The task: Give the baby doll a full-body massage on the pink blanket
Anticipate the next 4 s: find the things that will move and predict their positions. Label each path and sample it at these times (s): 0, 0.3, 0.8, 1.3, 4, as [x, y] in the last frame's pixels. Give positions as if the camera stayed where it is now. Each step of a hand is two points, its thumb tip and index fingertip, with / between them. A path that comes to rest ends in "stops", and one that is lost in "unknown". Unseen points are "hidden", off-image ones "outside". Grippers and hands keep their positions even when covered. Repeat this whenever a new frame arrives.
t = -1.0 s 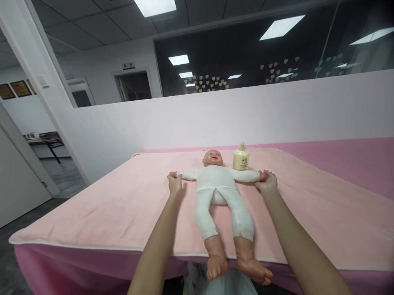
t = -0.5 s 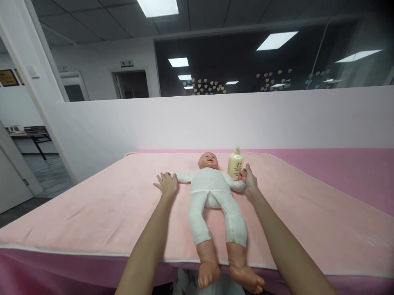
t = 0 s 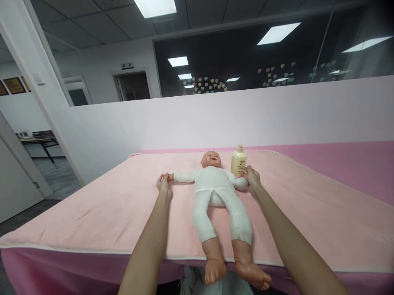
left hand: [168, 174]/[165, 173] [174, 173]/[170, 170] [170, 173]/[173, 172] [176, 172]/[173, 170] [172, 175]/[174, 174]

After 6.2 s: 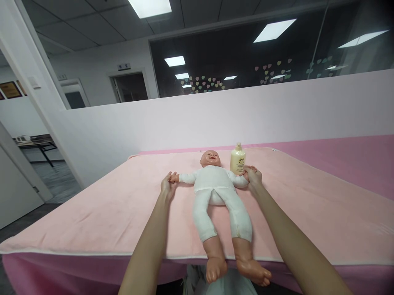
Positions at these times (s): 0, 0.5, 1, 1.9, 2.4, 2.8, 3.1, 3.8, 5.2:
left hand: [173, 176]/[171, 171] [168, 172]/[174, 170] [170, 176]/[171, 169] [170, 174]/[172, 169] [166, 173]/[174, 170] [166, 171]/[175, 170] [175, 175]/[174, 171] stops

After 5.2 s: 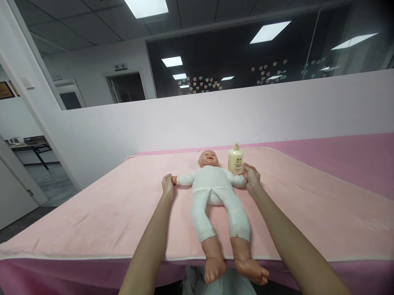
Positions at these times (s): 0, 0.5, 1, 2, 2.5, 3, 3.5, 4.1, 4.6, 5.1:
left hand: [172, 175]/[172, 176] [170, 175]/[172, 176] [172, 176]/[173, 175] [172, 177]/[173, 174] [169, 176]/[173, 175] [170, 176]/[173, 175] [172, 178]/[173, 179] [172, 177]/[166, 174] [185, 177]/[186, 175] [196, 188]/[200, 176]
right hand: [241, 166]/[244, 165] [241, 166]/[244, 166] [239, 167]/[241, 165] [241, 168]/[242, 166] [239, 168]/[242, 165] [239, 164]/[243, 168] [248, 163]/[241, 166] [240, 165]/[243, 167] [240, 166]/[247, 169] [262, 171]/[256, 173]

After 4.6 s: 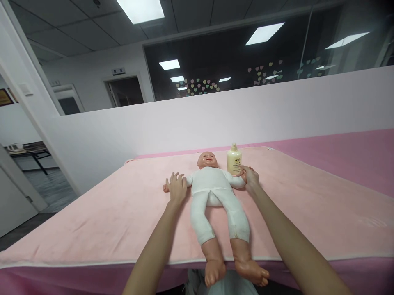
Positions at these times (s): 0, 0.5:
left hand: [184, 179]/[185, 177] [195, 190]/[199, 178]
right hand: [239, 166]/[246, 170] [260, 171]/[255, 173]

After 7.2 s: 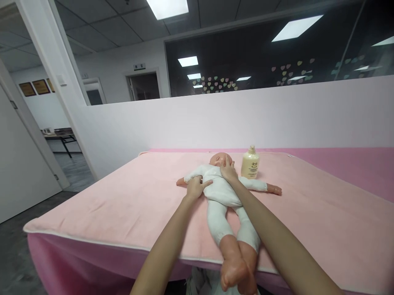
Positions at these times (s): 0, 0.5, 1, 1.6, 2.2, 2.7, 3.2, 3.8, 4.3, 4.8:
left hand: [212, 180]/[206, 184] [210, 180]/[213, 174] [208, 179]/[210, 173] [207, 178]/[209, 173] [218, 186]/[219, 177] [219, 183]/[220, 182] [219, 184]/[222, 183] [218, 178]/[219, 171] [214, 175]/[215, 174] [215, 176]/[217, 175]
right hand: [221, 162]/[228, 156] [220, 169]/[227, 164] [226, 181]/[227, 175] [229, 198]/[223, 188] [228, 196]/[227, 199] [230, 178]/[225, 175] unknown

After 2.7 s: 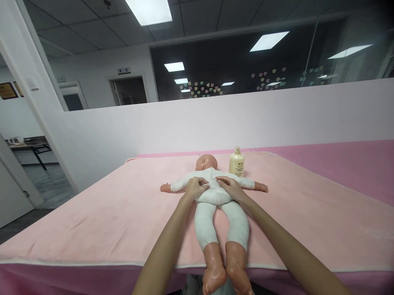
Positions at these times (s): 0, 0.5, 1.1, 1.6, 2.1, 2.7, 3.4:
left hand: [209, 186]/[210, 185] [208, 187]/[211, 186] [207, 181]/[208, 174] [204, 178]/[205, 177] [205, 180]/[207, 178] [205, 174]/[202, 167] [194, 182]/[197, 182]

